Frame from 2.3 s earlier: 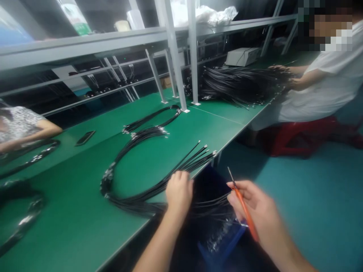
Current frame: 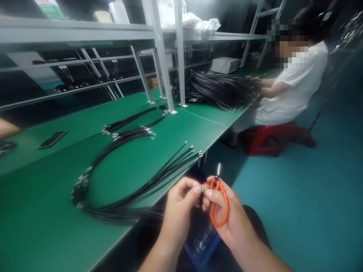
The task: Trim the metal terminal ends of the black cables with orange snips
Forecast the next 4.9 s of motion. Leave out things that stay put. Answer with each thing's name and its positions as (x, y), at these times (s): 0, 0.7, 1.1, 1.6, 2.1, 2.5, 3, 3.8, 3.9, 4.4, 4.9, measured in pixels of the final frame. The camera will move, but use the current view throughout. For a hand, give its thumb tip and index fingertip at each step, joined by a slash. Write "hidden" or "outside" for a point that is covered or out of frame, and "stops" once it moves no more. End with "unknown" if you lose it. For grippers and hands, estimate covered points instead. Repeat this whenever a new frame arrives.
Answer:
orange-handled snips: (218, 197) (215, 194) (215, 193) (213, 188) (217, 198) (210, 196) (213, 220) (213, 217) (216, 217) (215, 221) (215, 224)
black cable with metal ends: (201, 190) (195, 185) (195, 184) (195, 187) (196, 187) (196, 187) (189, 185) (194, 186) stops
left hand: (201, 187)/(201, 194) (189, 187)/(196, 184) (190, 188)/(194, 178) (200, 195)/(197, 202) (197, 193)/(192, 201) (197, 192)/(195, 198) (190, 186)/(191, 189) (195, 189)/(196, 193) (195, 189)/(195, 191) (193, 190)/(196, 193) (194, 188)/(197, 190)
right hand: (207, 190)/(210, 181) (205, 185)/(209, 177) (205, 183)/(208, 175) (200, 179)/(208, 172) (204, 185)/(211, 176) (201, 191)/(203, 181) (193, 216)/(195, 210) (197, 202)/(198, 208) (200, 204)/(200, 208) (193, 212)/(198, 210) (201, 216)/(203, 212)

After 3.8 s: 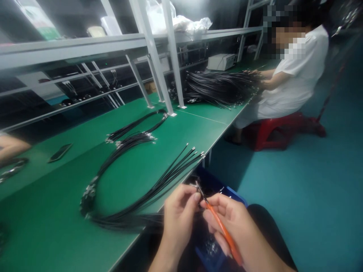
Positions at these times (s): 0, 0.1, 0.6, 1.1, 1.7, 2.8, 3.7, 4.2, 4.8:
orange-handled snips: (218, 221) (222, 222) (222, 225) (222, 228) (240, 205) (238, 193) (226, 200) (225, 198) (222, 194)
black cable with metal ends: hidden hidden hidden hidden (205, 196) (216, 191) (207, 190) stops
left hand: (199, 193)/(200, 197) (198, 193)/(199, 195) (197, 194)/(200, 196) (198, 192)/(201, 193) (203, 189)/(203, 190) (216, 194)/(217, 200) (208, 188)/(208, 194) (199, 188)/(200, 191) (205, 194)/(207, 197)
right hand: (200, 207)/(203, 213) (204, 209)/(205, 212) (199, 217)/(203, 214) (207, 221)/(209, 216) (223, 191)/(225, 184) (221, 181)/(227, 174) (210, 190)/(215, 184) (211, 188)/(215, 182) (208, 185)/(213, 178)

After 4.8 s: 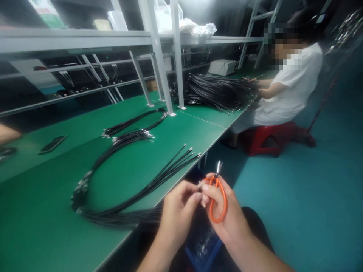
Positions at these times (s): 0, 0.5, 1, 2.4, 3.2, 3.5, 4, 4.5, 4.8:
orange-handled snips: (217, 194) (218, 194) (212, 205) (217, 222) (219, 226) (217, 227) (219, 201) (233, 226) (217, 224)
black cable with metal ends: (200, 189) (198, 190) (198, 192) (197, 191) (197, 192) (197, 192) (202, 194) (190, 190) (190, 188)
left hand: (200, 194)/(202, 197) (200, 194)/(198, 200) (201, 198)/(198, 204) (197, 194)/(199, 196) (196, 196)/(199, 198) (197, 194)/(199, 198) (201, 199)/(202, 203) (192, 193)/(190, 195) (191, 191)/(190, 195)
right hand: (204, 185)/(209, 178) (202, 182)/(210, 176) (202, 191)/(206, 184) (198, 210)/(200, 212) (195, 218)/(201, 214) (199, 218)/(203, 215) (208, 190)/(212, 184) (215, 237)/(208, 215) (198, 226)/(199, 216)

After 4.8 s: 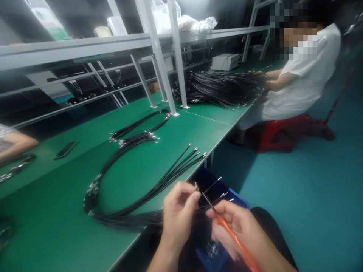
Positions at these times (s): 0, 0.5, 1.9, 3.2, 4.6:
orange-handled snips: (227, 227) (221, 226) (220, 200) (229, 195) (216, 193)
black cable with metal ends: hidden hidden (172, 181) (213, 194) (200, 190)
left hand: (198, 193)/(197, 197) (200, 197)/(200, 200) (181, 187)/(184, 185) (212, 196)/(213, 200) (203, 193)/(202, 196)
right hand: (207, 230)/(207, 218) (200, 220)/(202, 213) (211, 192)/(213, 185) (219, 187)/(223, 181) (205, 186)/(209, 178)

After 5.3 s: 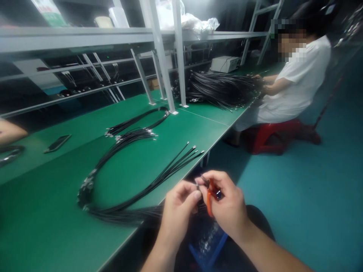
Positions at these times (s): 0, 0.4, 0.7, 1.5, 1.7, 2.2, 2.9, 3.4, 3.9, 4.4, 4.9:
orange-handled snips: (212, 196) (220, 196) (224, 226) (220, 218) (221, 218) (223, 224) (229, 199) (214, 201) (238, 213) (232, 214) (231, 221)
black cable with metal ends: (197, 188) (194, 187) (192, 184) (200, 187) (201, 187) (201, 188) (204, 190) (203, 196) (199, 187) (199, 194) (201, 195)
left hand: (201, 191)/(198, 197) (197, 190)/(195, 195) (194, 187)/(193, 188) (203, 190)/(203, 192) (203, 191)/(203, 193) (202, 192)/(201, 194) (204, 193)/(203, 196) (203, 196)/(207, 198) (200, 191)/(198, 194) (198, 197)/(197, 200) (199, 196)/(198, 200)
right hand: (203, 190)/(202, 179) (213, 196)/(209, 184) (202, 222)/(203, 208) (200, 203)/(205, 206) (203, 204)/(208, 209) (203, 214)/(208, 212) (214, 192)/(222, 183) (215, 197)/(208, 195) (219, 216)/(217, 203) (217, 223)/(211, 212) (214, 225)/(215, 214)

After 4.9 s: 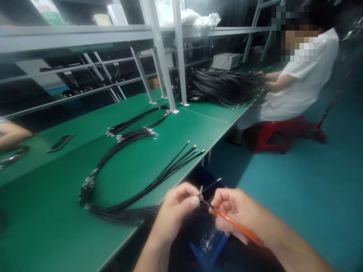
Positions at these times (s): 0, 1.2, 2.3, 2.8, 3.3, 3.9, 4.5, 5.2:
orange-handled snips: (231, 222) (240, 188) (224, 195) (222, 201) (220, 207) (218, 192) (216, 189) (220, 198)
black cable with metal ends: hidden (216, 176) (207, 190) (207, 202) (201, 200) (202, 185) (198, 186) (200, 189)
left hand: (199, 197)/(198, 200) (214, 178)/(216, 179) (209, 194)/(211, 192) (211, 207)/(216, 200) (204, 199)/(206, 203) (195, 188)/(202, 182) (198, 189)/(200, 196) (201, 192)/(200, 199)
right hand: (214, 226)/(215, 215) (228, 178)/(234, 174) (212, 187)/(217, 180) unknown

